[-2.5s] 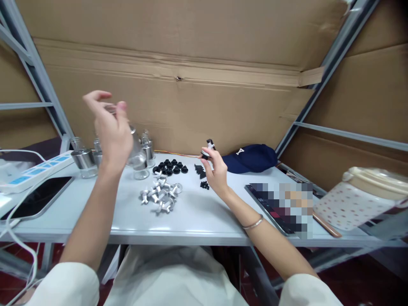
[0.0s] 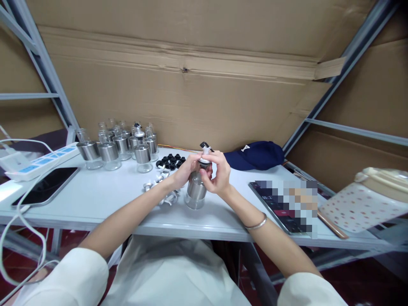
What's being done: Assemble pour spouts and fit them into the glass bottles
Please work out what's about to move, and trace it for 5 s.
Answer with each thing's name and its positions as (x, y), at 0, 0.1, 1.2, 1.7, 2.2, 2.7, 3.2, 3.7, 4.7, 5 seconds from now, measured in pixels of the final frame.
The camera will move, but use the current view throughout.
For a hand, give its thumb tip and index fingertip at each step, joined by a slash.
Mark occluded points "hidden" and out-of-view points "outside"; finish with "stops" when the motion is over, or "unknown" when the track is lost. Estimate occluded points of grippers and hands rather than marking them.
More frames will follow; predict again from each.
glass bottle with steel sleeve: (196, 188) (196, 188) (188, 162) (122, 155) (128, 154) stops
assembled pour spout with black cap: (205, 156) (205, 156) (186, 127) (116, 127) (123, 131) stops
left hand: (203, 156)/(210, 165) (203, 156)/(211, 165) (181, 120)/(190, 138) (110, 128)/(122, 136) (118, 131)/(112, 127) (176, 163)/(182, 166) (162, 169)/(169, 169) (159, 168)/(167, 168) (191, 166)/(187, 158) (187, 157)/(186, 162)
right hand: (202, 170)/(203, 158) (202, 171)/(205, 160) (219, 166)/(224, 151) (210, 163)/(211, 153) (209, 162)/(207, 154) (191, 175)/(183, 171) (192, 175)/(185, 172) (194, 172)/(187, 169) (192, 168)/(191, 166) (192, 167)/(192, 166)

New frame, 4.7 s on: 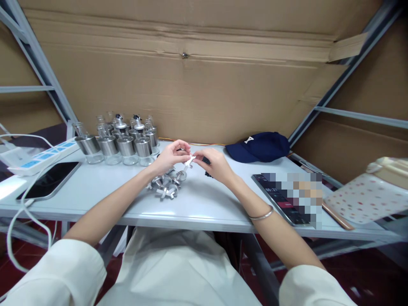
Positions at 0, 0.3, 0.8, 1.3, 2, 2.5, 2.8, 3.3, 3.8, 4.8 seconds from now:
left hand: (192, 158)/(188, 151) (188, 149)/(187, 154) (188, 154)/(187, 164) (194, 159)/(192, 164) (195, 158)/(192, 163) (195, 159)/(192, 164) (195, 160)/(192, 164) (196, 160)/(193, 165) stops
right hand: (193, 161)/(193, 159) (194, 160)/(193, 159) (194, 160)/(193, 159) (196, 158)/(193, 159) (214, 169)/(213, 171) (212, 169)/(215, 171) (215, 171)/(217, 172) (222, 170)/(220, 170) (201, 161)/(202, 158) (198, 162)/(198, 160)

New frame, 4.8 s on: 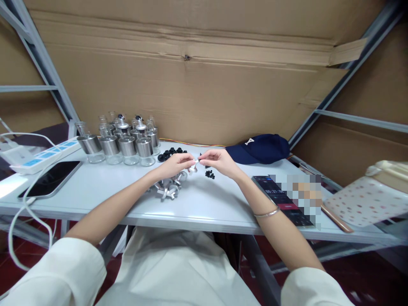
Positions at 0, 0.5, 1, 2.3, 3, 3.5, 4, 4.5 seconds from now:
silver metal spout body: (193, 166) (194, 167) (194, 167) (194, 165) (203, 151) (207, 146) (206, 146) (210, 149)
black ribbed rubber stopper: hidden hidden hidden hidden hidden (172, 151) (181, 164) (182, 161)
left hand: (197, 163)/(195, 168) (197, 164)/(197, 168) (197, 164)/(196, 169) (197, 161)/(196, 166) (159, 155)/(167, 153) (167, 154)/(175, 153) (177, 166)/(187, 164) (179, 165)/(185, 162)
right hand: (198, 163)/(199, 161) (202, 162)/(197, 161) (202, 163)/(197, 162) (197, 159)/(201, 164) (208, 145)/(208, 154) (214, 140)/(212, 148) (211, 142)/(209, 148) (214, 140)/(215, 149)

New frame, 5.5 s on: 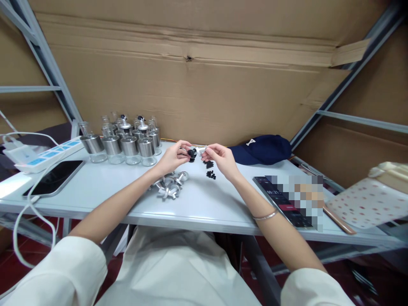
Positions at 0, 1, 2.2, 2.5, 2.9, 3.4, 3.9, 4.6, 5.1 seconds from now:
silver metal spout body: (201, 151) (203, 150) (199, 153) (199, 155) (198, 156) (201, 156) (204, 161) (203, 161) (197, 157)
black ribbed rubber stopper: (192, 153) (196, 150) (192, 154) (193, 156) (192, 156) (196, 157) (204, 165) (202, 165) (197, 159)
left hand: (192, 160)/(190, 148) (191, 154)/(190, 153) (190, 150)/(186, 156) (190, 151)/(186, 154) (191, 153)/(186, 155) (193, 154)/(188, 159) (202, 169)/(199, 163) (201, 171)/(199, 165) (196, 162)/(194, 160)
right hand: (206, 149)/(205, 151) (208, 147)/(207, 148) (201, 158)/(203, 154) (201, 158)/(203, 155) (200, 160)/(203, 156) (202, 155)/(203, 153) stops

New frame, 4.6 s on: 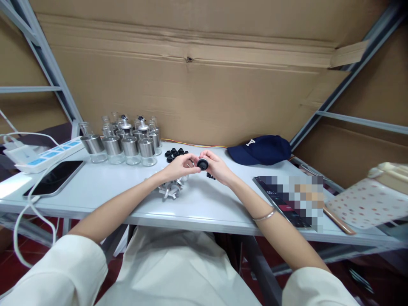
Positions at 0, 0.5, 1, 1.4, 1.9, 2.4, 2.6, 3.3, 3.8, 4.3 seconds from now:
silver metal spout body: (203, 162) (197, 157) (198, 157) hidden hidden hidden hidden (199, 157) (197, 153) (196, 152)
black ribbed rubber stopper: (202, 165) (197, 160) (198, 160) (196, 163) (196, 165) (196, 162) stops
left hand: (201, 171)/(199, 165) (196, 162)/(194, 160) (199, 163)/(194, 159) (196, 169)/(192, 162) (198, 169)/(191, 163) (196, 165)/(192, 160) (196, 164)/(191, 160) (198, 162)/(194, 158) (196, 163)/(196, 154) (197, 164)/(195, 155)
right hand: (201, 156)/(202, 158) (200, 156)/(200, 157) (198, 162)/(198, 156) (196, 167)/(200, 163) (197, 169)/(200, 163) (196, 162)/(199, 161) (197, 161)/(198, 161) (198, 162)/(197, 157) (198, 161)/(199, 155) (196, 166)/(200, 156)

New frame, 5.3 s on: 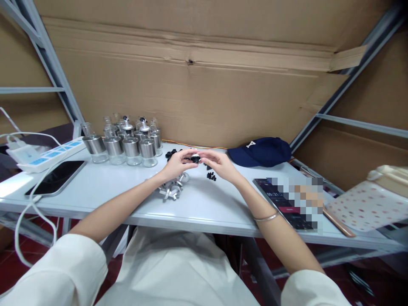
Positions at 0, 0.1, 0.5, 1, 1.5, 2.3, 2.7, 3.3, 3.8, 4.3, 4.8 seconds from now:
black spout flip cap: hidden hidden hidden (210, 166) (217, 169) (213, 151) (203, 154) (203, 151) (200, 149) stops
left hand: (198, 166)/(199, 152) (198, 166)/(200, 153) (198, 166)/(199, 154) (198, 167)/(200, 155) (198, 170)/(201, 159) (198, 173)/(200, 153) (199, 175)/(201, 151) (199, 171)/(201, 150) stops
right hand: (201, 160)/(197, 155) (201, 160)/(198, 155) (213, 166)/(205, 169) (215, 166)/(210, 169) (221, 170)/(218, 171) (215, 154)/(214, 154) (207, 157)/(203, 154) (206, 158)/(203, 152) (199, 164)/(200, 151) (198, 164)/(198, 155) (198, 164)/(197, 156)

